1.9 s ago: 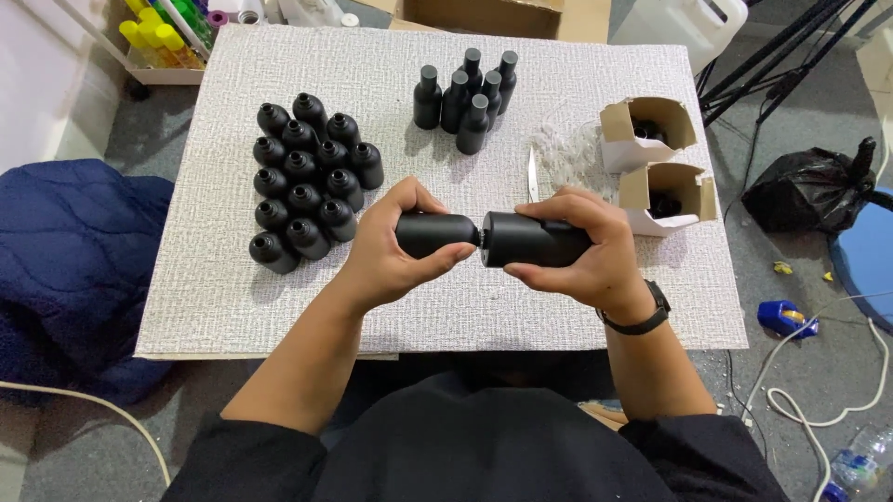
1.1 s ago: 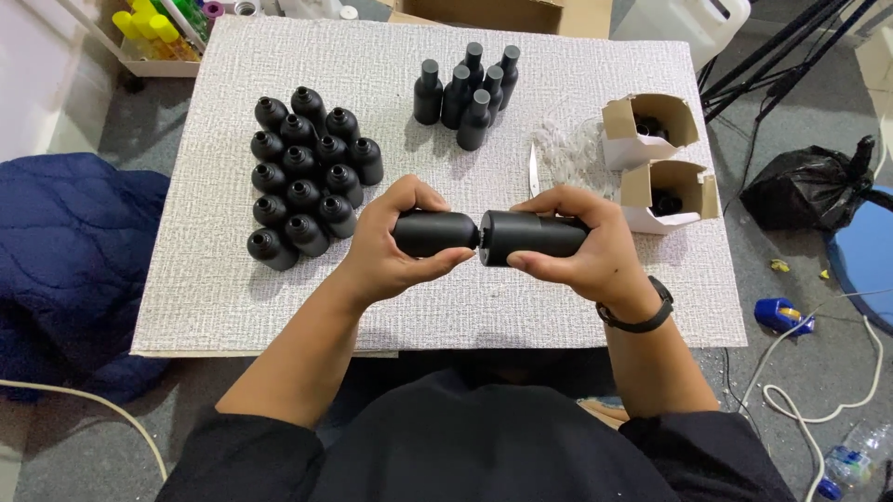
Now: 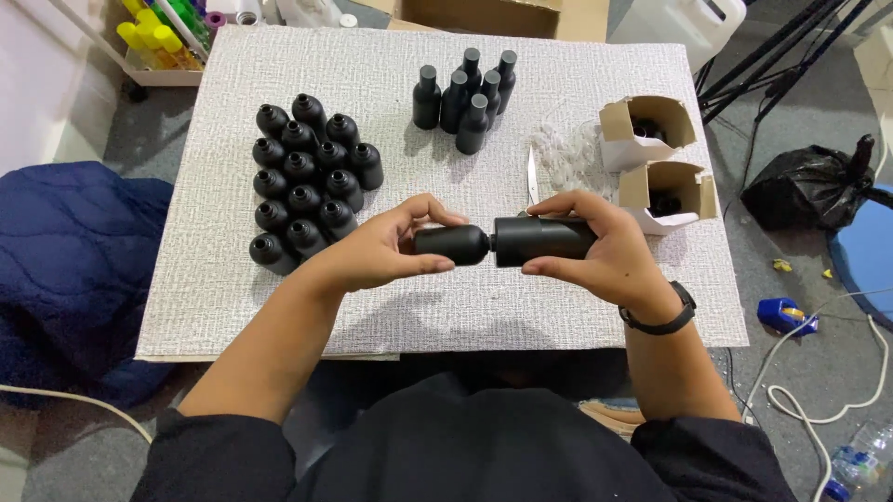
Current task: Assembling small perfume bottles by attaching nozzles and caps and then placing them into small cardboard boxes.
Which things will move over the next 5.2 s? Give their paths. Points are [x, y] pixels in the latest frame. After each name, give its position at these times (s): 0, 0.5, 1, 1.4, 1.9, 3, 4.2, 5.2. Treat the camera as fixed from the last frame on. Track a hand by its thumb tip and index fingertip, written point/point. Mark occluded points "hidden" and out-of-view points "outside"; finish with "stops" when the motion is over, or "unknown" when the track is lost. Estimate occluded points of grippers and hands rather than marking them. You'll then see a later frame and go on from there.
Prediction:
small black perfume bottle with spray nozzle: [451, 244] [444, 258] [446, 260] [445, 255] [449, 252] [448, 249] [450, 264] [450, 260]
black cylindrical pressing tool: [547, 241] [537, 255] [539, 260] [540, 255] [541, 252] [537, 246] [539, 264] [538, 257]
left hand: [448, 264]/[454, 227] [466, 275]/[466, 262] [469, 276]/[469, 260] [470, 276]/[471, 249] [470, 275]/[472, 248] [470, 281]/[476, 228] [470, 290]/[455, 273] [467, 288]/[454, 259]
right hand: [517, 266]/[528, 207] [513, 287]/[512, 225] [502, 278]/[509, 232] [502, 277]/[512, 223] [504, 277]/[511, 221] [506, 271]/[509, 218] [501, 287]/[509, 235] [501, 281]/[506, 228]

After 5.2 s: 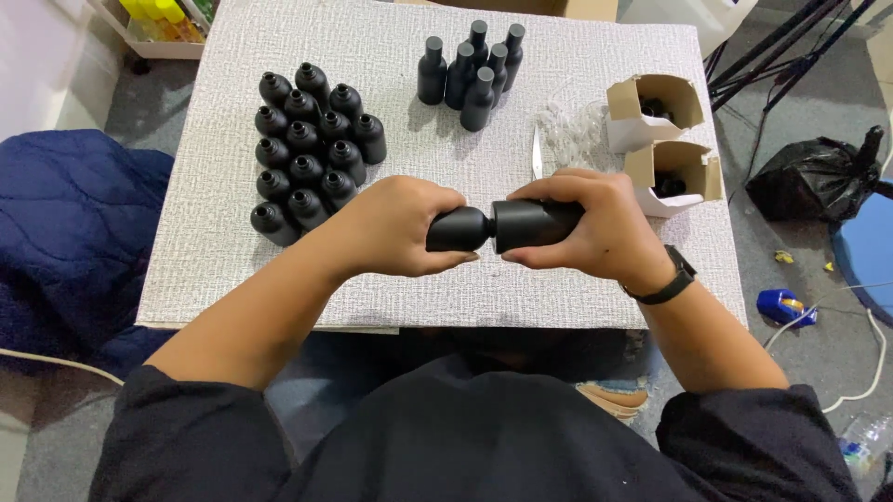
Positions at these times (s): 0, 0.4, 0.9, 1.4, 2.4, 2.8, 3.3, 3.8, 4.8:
small black perfume bottle with spray nozzle: [453, 229] [455, 225] [466, 208] [458, 232] [455, 232] [456, 223] [452, 209] [451, 239] [452, 249]
black cylindrical pressing tool: [543, 226] [535, 221] [556, 210] [559, 236] [550, 230] [545, 220] [547, 208] [544, 237] [544, 243]
left hand: [470, 256]/[457, 229] [468, 248]/[458, 219] [463, 231]/[488, 185] [477, 250]/[478, 235] [477, 265]/[471, 226] [478, 252]/[473, 207] [456, 247]/[464, 194] [470, 252]/[463, 265] [466, 279]/[458, 250]
right hand: [505, 250]/[511, 197] [505, 240]/[510, 199] [521, 230]/[530, 180] [517, 263]/[536, 204] [516, 252]/[525, 196] [511, 233]/[524, 191] [506, 229]/[521, 173] [506, 255]/[521, 214] [506, 265]/[518, 214]

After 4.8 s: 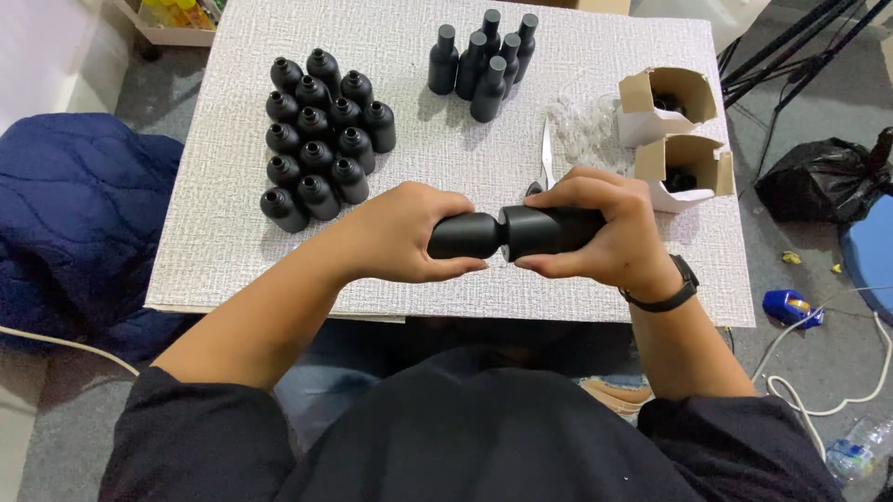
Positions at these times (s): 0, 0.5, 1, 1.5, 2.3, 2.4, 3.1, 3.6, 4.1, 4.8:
small black perfume bottle with spray nozzle: [462, 236] [457, 230] [462, 195] [458, 221] [456, 215] [454, 216] [460, 196] [459, 219] [464, 230] [469, 216]
black cylindrical pressing tool: [555, 231] [539, 229] [548, 210] [554, 226] [552, 219] [550, 220] [554, 209] [556, 219] [560, 233] [557, 222]
left hand: [475, 266]/[468, 238] [468, 258]/[463, 223] [469, 186]/[467, 171] [481, 234]/[455, 247] [476, 246]/[460, 216] [472, 249]/[457, 216] [463, 205]/[467, 179] [474, 227]/[472, 235] [477, 256]/[480, 231] [475, 239]/[489, 194]
right hand: [516, 253]/[529, 202] [509, 240]/[519, 202] [511, 226]/[540, 176] [514, 241]/[535, 207] [510, 241]/[527, 186] [506, 240]/[523, 188] [514, 224]/[539, 175] [515, 233]/[536, 200] [520, 254]/[541, 206] [520, 238]/[533, 189]

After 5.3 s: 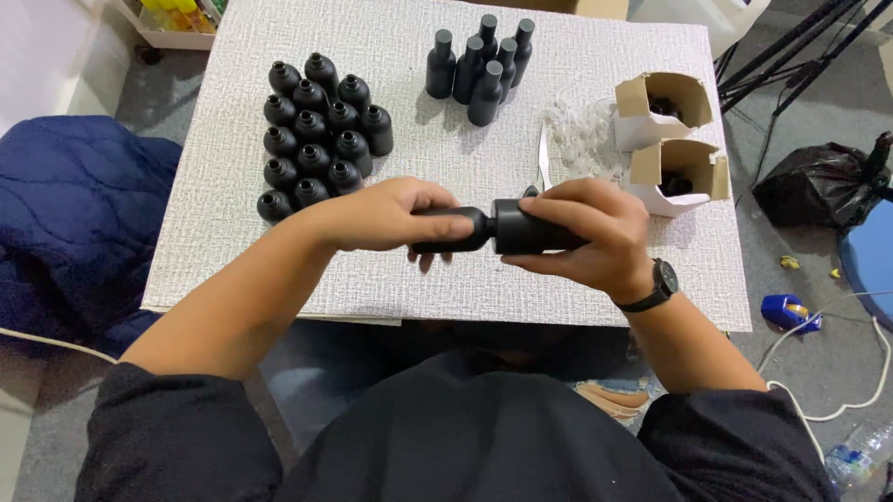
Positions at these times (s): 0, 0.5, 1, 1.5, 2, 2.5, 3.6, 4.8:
small black perfume bottle with spray nozzle: [449, 229] [450, 231] [448, 229] [462, 218] [478, 217] [519, 204] [484, 163] [473, 176]
black cylindrical pressing tool: [544, 227] [541, 234] [535, 229] [573, 214] [617, 243] [646, 243] stops
left hand: [469, 227]/[464, 242] [471, 258]/[469, 235] [466, 256]/[462, 219] [479, 243]/[475, 201] [484, 212]/[489, 189] [513, 195]/[519, 172] [491, 132]/[488, 135] [462, 131]/[471, 137]
right hand: [508, 245]/[524, 204] [500, 254]/[517, 214] [494, 248]/[508, 202] [556, 229]/[561, 184] [616, 263]/[614, 227] [650, 268]/[646, 228] [467, 176]/[492, 149] [471, 205]/[479, 153]

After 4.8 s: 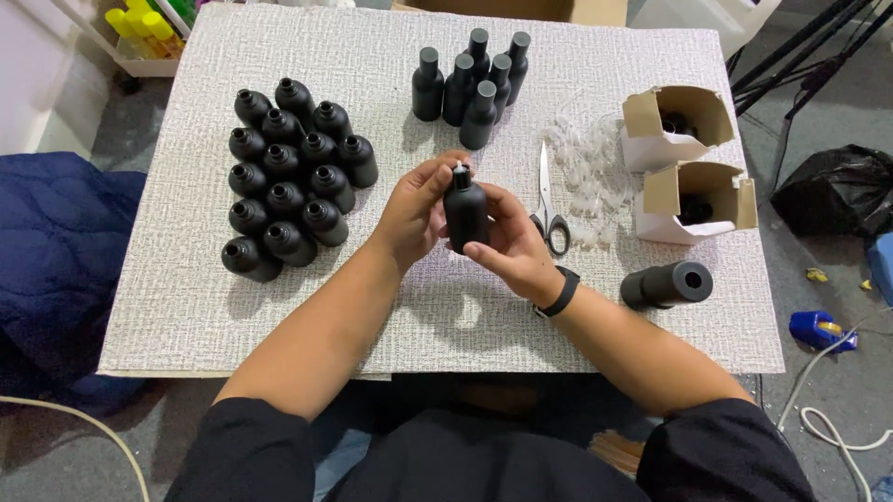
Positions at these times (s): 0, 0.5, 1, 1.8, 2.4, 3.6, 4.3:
left hand: [452, 164]/[462, 170] [451, 184]/[469, 178] [457, 178]/[477, 181] [459, 178]/[470, 167] [460, 180]/[463, 178] [459, 190]/[482, 171] [480, 203]/[495, 176]
right hand: [466, 247]/[473, 187] [467, 271]/[494, 196] [493, 228]/[473, 205] [493, 224]/[470, 204] [481, 232]/[484, 201] [479, 232]/[474, 199] [472, 231]/[484, 201]

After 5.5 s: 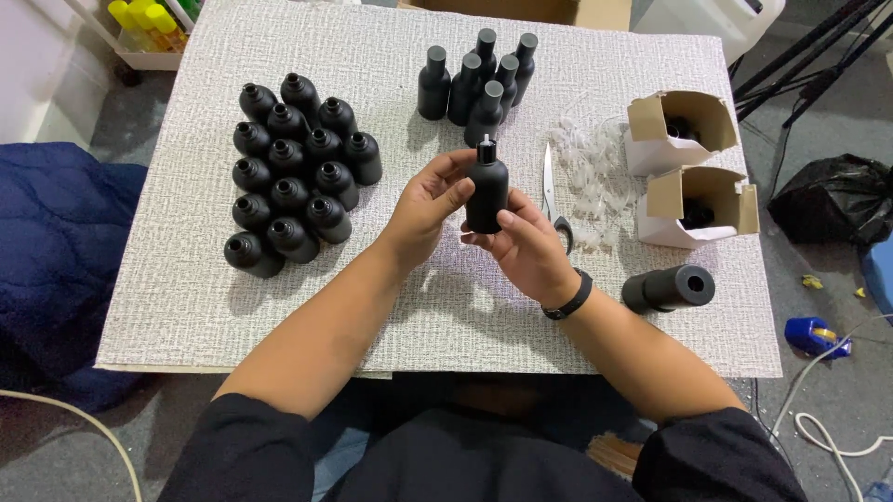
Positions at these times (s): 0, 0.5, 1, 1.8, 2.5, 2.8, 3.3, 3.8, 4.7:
left hand: [473, 182]/[480, 152] [483, 204]/[482, 158] [470, 189]/[479, 146] [474, 184]/[475, 149] [479, 200]/[480, 150] [476, 197]/[488, 152] [469, 192]/[489, 155] [453, 179]/[482, 158] [463, 184]/[477, 152]
right hand: [501, 212]/[484, 192] [498, 223]/[490, 192] [508, 218]/[491, 188] [497, 227]/[508, 186] [501, 223]/[490, 189] [508, 219]/[488, 199] [489, 232]/[491, 199] [500, 218]/[476, 198] [499, 217]/[483, 191]

